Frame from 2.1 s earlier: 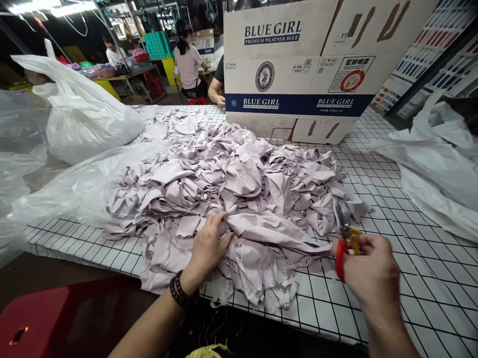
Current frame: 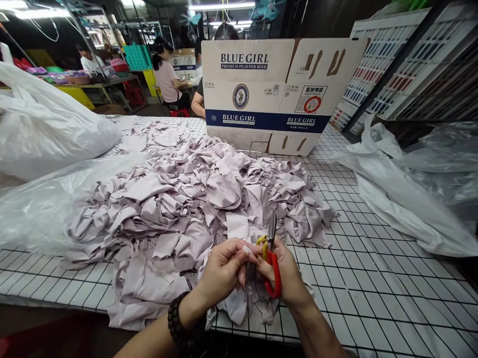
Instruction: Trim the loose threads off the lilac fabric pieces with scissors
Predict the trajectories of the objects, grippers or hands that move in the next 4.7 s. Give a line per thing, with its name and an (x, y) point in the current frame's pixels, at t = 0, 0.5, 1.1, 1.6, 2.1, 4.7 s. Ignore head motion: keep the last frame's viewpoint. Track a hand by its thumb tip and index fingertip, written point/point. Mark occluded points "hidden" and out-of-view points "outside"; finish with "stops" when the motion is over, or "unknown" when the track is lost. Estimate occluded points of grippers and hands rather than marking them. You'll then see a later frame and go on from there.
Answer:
red and yellow scissors: (270, 257) (287, 281) (283, 281) (282, 282) (282, 281) hidden
lilac fabric piece: (250, 271) (256, 266) (252, 275) (250, 277) (250, 275) (143, 85)
left hand: (251, 249)/(252, 265) (251, 251)/(253, 268) (250, 254)/(250, 275) (249, 255)/(250, 274) (251, 255)/(252, 273) (180, 123)/(174, 119)
right hand: (249, 258)/(262, 249) (274, 276)/(291, 275) (281, 276)/(293, 276) (279, 279)/(292, 279) (278, 277)/(293, 279) (233, 221)/(232, 221)

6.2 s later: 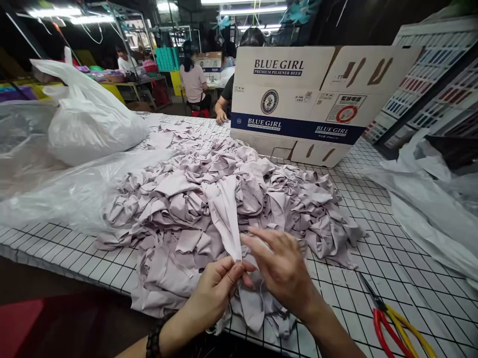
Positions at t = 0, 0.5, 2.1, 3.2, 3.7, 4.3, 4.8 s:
red and yellow scissors: (388, 318) (388, 318) (387, 312) (264, 251) (263, 251) (263, 249) (318, 277)
lilac fabric piece: (226, 214) (218, 202) (228, 200) (218, 201) stops
left hand: (247, 265)/(254, 275) (218, 243)/(229, 255) (246, 231)/(252, 244) (235, 237)/(240, 251) (235, 235)/(240, 252) stops
right hand: (260, 253)/(245, 240) (219, 232)/(217, 230) (368, 310)/(384, 312) (257, 252)/(270, 248) (260, 252)/(273, 249) (261, 249)/(274, 247) (304, 268)/(327, 283)

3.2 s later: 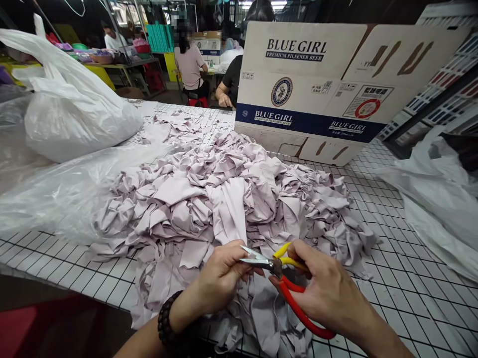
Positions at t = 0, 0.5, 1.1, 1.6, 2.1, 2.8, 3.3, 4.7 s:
red and yellow scissors: (288, 277) (285, 276) (285, 275) (341, 298) (310, 308) (304, 294) (305, 289) (301, 286)
lilac fabric piece: (230, 214) (229, 214) (230, 214) (230, 215) (240, 222) (240, 219) stops
left hand: (253, 260)/(259, 276) (254, 259)/(259, 278) (255, 260)/(258, 282) (259, 259)/(261, 281) (282, 288)/(278, 306) (280, 278)/(282, 302) (271, 272)/(276, 294) (267, 265)/(258, 290)
right hand: (277, 275)/(293, 272) (279, 274)/(297, 274) (280, 270)/(298, 272) (324, 286)/(351, 305) (293, 304)/(319, 303) (292, 291)/(314, 292) (300, 285)/(317, 287) (290, 286)/(319, 286)

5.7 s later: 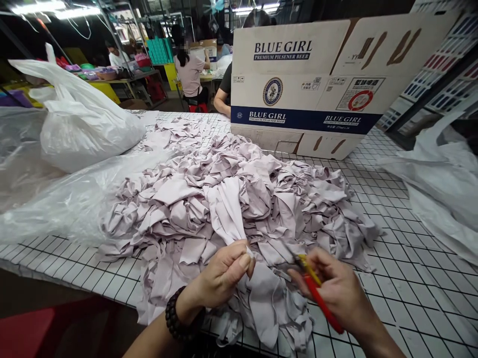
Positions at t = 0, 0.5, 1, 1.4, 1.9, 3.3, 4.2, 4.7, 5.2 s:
red and yellow scissors: (312, 281) (345, 306) (391, 341) outside outside outside (398, 333) (323, 310) (316, 310)
lilac fabric piece: (226, 212) (226, 224) (221, 234) (254, 273) (249, 264) (244, 260) (234, 260) (228, 256) (228, 255)
left hand: (249, 255)/(245, 281) (258, 302)/(247, 326) unknown

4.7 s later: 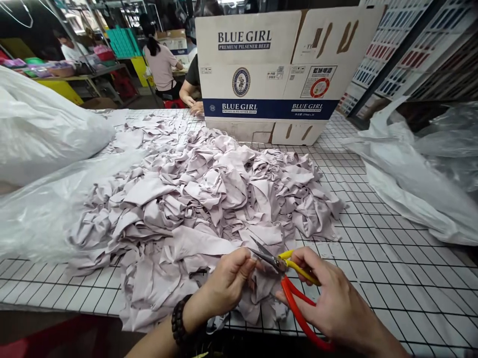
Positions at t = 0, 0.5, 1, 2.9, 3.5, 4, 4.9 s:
red and yellow scissors: (290, 278) (284, 279) (286, 282) (378, 308) stops
lilac fabric piece: (205, 247) (205, 245) (205, 245) (214, 246) (241, 272) (231, 277) (276, 286)
left hand: (252, 260)/(262, 272) (251, 260)/(255, 279) (252, 263)/(259, 280) (243, 261)/(255, 257) (202, 261)/(210, 253) (180, 291)/(181, 292) (235, 293)/(223, 236)
right hand: (281, 289)/(291, 272) (275, 290)/(284, 272) (280, 288)/(292, 281) (310, 274)/(310, 265) (292, 312)/(280, 312) (284, 301)/(274, 289) (290, 232)/(260, 246)

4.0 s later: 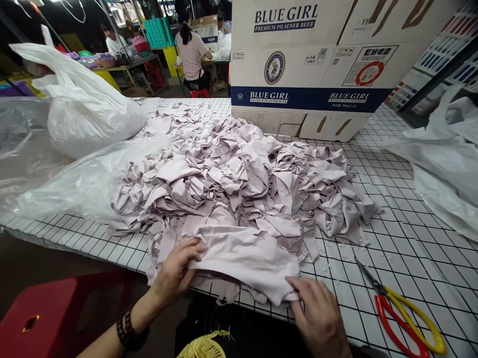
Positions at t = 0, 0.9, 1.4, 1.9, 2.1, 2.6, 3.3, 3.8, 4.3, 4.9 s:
lilac fabric piece: (245, 259) (296, 267) (194, 181) hidden hidden hidden hidden hidden hidden hidden
lilac fabric piece: hidden hidden hidden (258, 172) (257, 172) (283, 238) (293, 225) (272, 232) (275, 234) (286, 227)
left hand: (198, 262)/(199, 262) (252, 268)/(243, 218) (187, 117)/(198, 135) unknown
right hand: (296, 290)/(287, 277) (317, 218)/(281, 229) (307, 232)/(291, 241) (259, 179)/(264, 181) (265, 174)/(270, 184) (326, 228)/(332, 241) (341, 210)/(345, 209) (287, 241)/(287, 218) (284, 252)/(272, 238) (391, 304)/(394, 303)

